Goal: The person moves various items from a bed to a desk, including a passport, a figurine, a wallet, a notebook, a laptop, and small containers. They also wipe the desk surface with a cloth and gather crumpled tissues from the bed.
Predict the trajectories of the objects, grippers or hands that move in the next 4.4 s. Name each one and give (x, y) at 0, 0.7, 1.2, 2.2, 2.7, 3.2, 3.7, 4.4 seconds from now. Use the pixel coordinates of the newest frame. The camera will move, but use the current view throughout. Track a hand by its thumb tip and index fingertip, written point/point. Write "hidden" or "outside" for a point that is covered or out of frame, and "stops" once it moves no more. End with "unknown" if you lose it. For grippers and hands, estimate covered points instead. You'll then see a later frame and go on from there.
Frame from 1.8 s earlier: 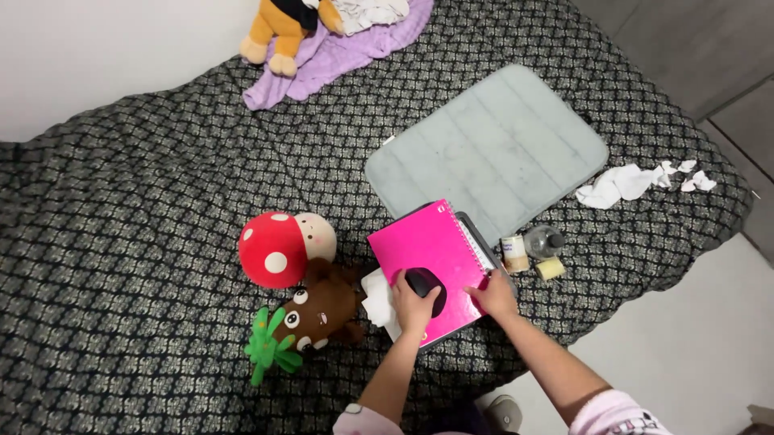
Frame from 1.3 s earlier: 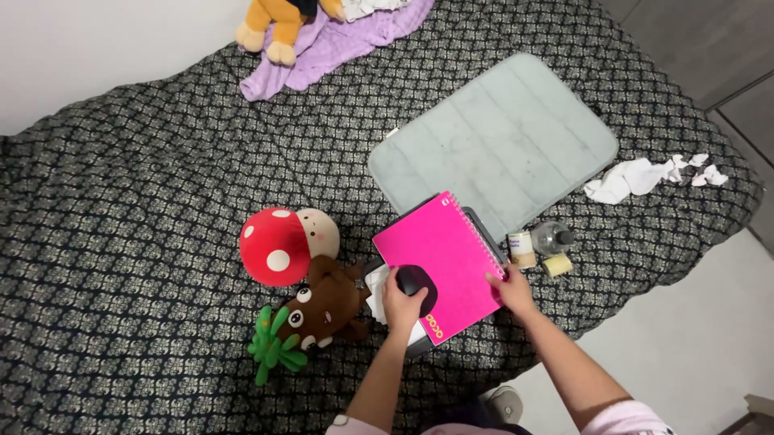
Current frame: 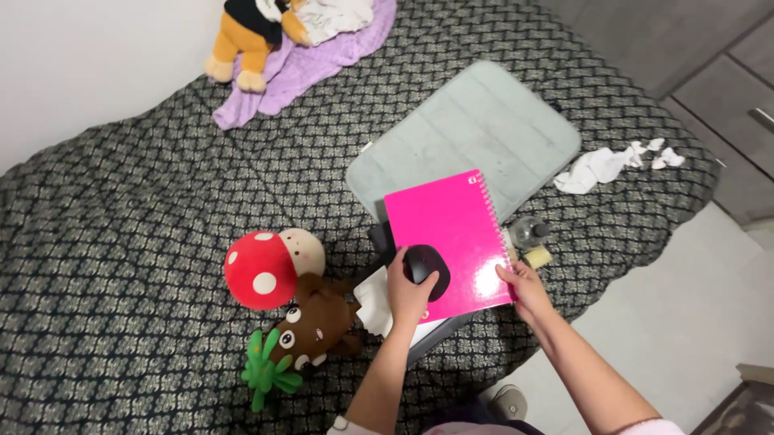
pink spiral notebook: (450, 245) (526, 282) (700, 385) outside outside outside outside outside
black computer mouse: (426, 271) (504, 300) (660, 382) outside outside outside outside outside
left hand: (439, 274)/(406, 247) (529, 328)/(483, 273) (676, 423)/(647, 343) outside outside outside outside outside
right hand: (493, 262)/(495, 262) (572, 318)/(569, 316) outside outside outside outside outside outside

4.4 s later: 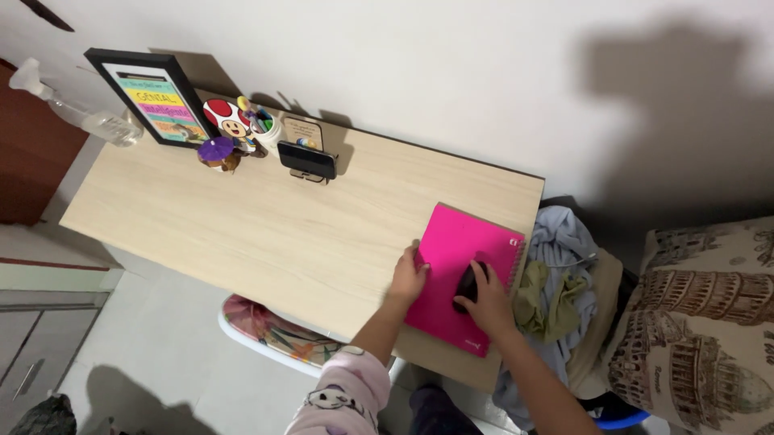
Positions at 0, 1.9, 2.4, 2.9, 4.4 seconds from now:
left hand: (429, 264)/(418, 245) outside outside outside outside

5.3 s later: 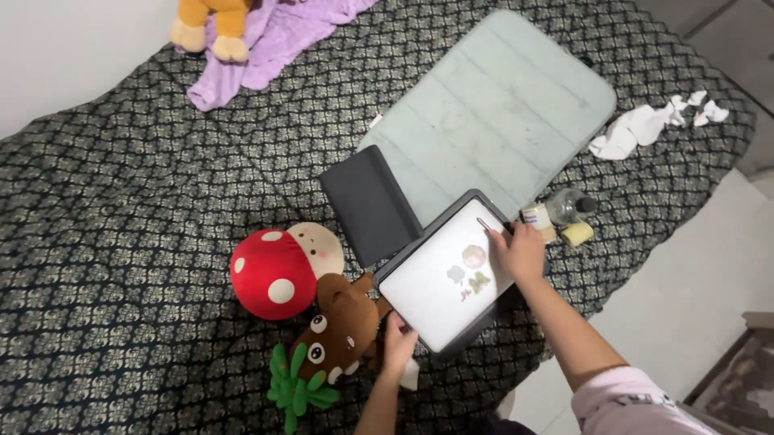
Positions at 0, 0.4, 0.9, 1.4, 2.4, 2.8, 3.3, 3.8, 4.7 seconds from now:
silver laptop with stickers on black tray: (447, 273) (451, 279) (459, 305) (503, 320) outside outside outside outside outside
thin stylus pen: (485, 226) (490, 235) (530, 254) (604, 285) outside outside hidden hidden hidden
left hand: (421, 323)/(407, 311) (419, 307)/(403, 299) (427, 335)/(412, 314) (485, 354)/(458, 319) outside outside outside outside outside
right hand: (489, 230)/(513, 224) (499, 244)/(521, 231) (549, 281)/(553, 297) (646, 331)/(638, 345) outside outside outside outside outside

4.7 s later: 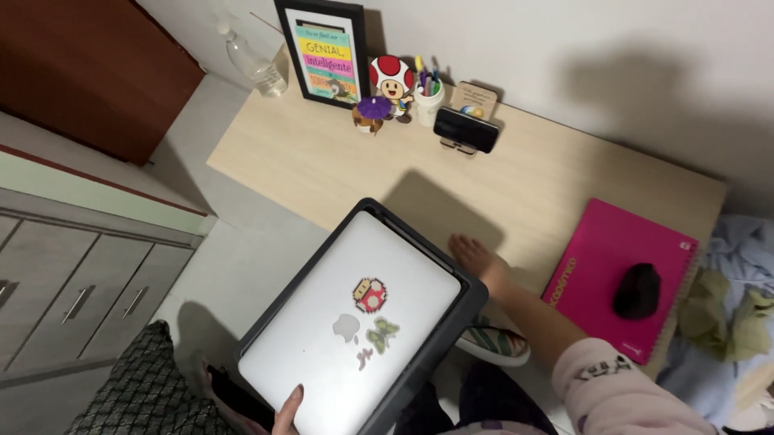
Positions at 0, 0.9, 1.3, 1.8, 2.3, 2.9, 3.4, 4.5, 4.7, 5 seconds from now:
silver laptop with stickers on black tray: (351, 329) (454, 298) (443, 284) (433, 284) (451, 263) (466, 227) (474, 223) (479, 223) stops
left hand: (305, 393)/(299, 384) (366, 332)/(368, 307) (361, 317)/(359, 293) (365, 308)/(353, 295) (395, 267)/(381, 253) (419, 213)/(406, 192) (427, 201)/(414, 181) (423, 217)/(405, 200) (424, 214)/(406, 199) (400, 223)/(387, 222)
right hand: (458, 282)/(448, 247) (493, 345)/(495, 342) (487, 350)/(502, 361) (591, 272)/(579, 266) (521, 263)/(527, 258) (523, 246)/(520, 241) (512, 248)/(531, 247) (520, 270)/(541, 259) (520, 271)/(542, 259) (539, 273)/(556, 261)

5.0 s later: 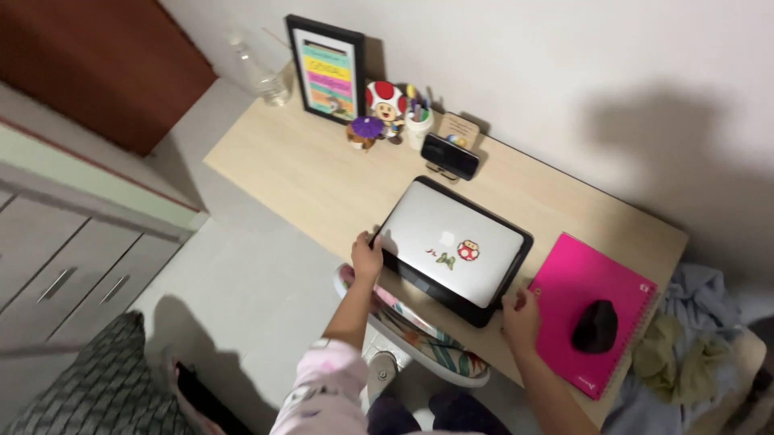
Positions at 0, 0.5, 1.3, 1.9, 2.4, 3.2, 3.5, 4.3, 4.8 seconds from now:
clear round bottle with black cap: hidden outside outside outside outside outside outside outside (119, 395)
left hand: (377, 234)/(365, 232) (266, 404)/(288, 407) outside outside outside outside outside outside outside
right hand: (503, 296)/(521, 287) (396, 286)/(398, 274) outside outside outside outside outside outside (101, 404)/(118, 390)

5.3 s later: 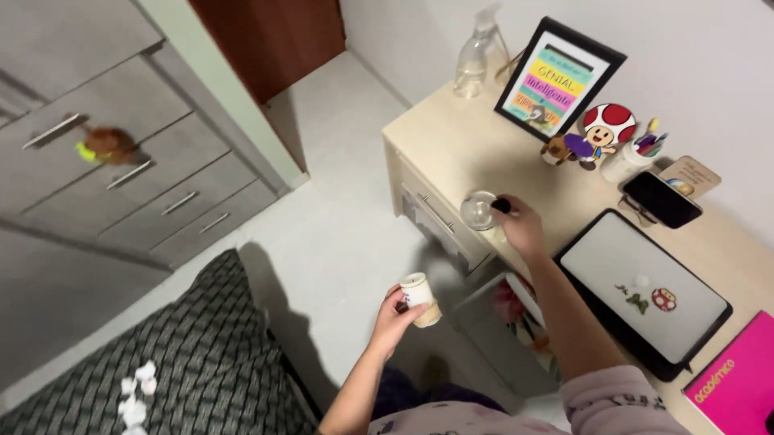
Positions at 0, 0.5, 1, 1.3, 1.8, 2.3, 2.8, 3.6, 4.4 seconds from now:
clear round bottle with black cap: (483, 209) (504, 154) (524, 132) (528, 123) (538, 124) stops
white and beige jar: (420, 298) (419, 212) (434, 186) (440, 176) (480, 176) (523, 168) (581, 168) (597, 155) (591, 161)
small yellow container: hidden hidden hidden hidden (553, 158) hidden hidden hidden (611, 180)
small red container: hidden hidden hidden hidden (462, 175) (507, 156) (485, 173) (472, 173) (490, 187)
left hand: (429, 307)/(419, 291) (419, 213)/(419, 198) (437, 181)/(437, 172) (446, 170)/(445, 167) (488, 173)/(476, 160) (527, 176)/(522, 157) (497, 169)/(498, 164) (487, 168)/(485, 165) (501, 182)/(500, 175)
right hand: (490, 208)/(498, 196) (513, 134)/(515, 153) (528, 115)/(534, 122) (530, 106)/(548, 109) (568, 133)/(554, 137) (516, 158)/(531, 157) (573, 166)/(592, 157) (591, 148)/(615, 143) (587, 181)/(612, 177)

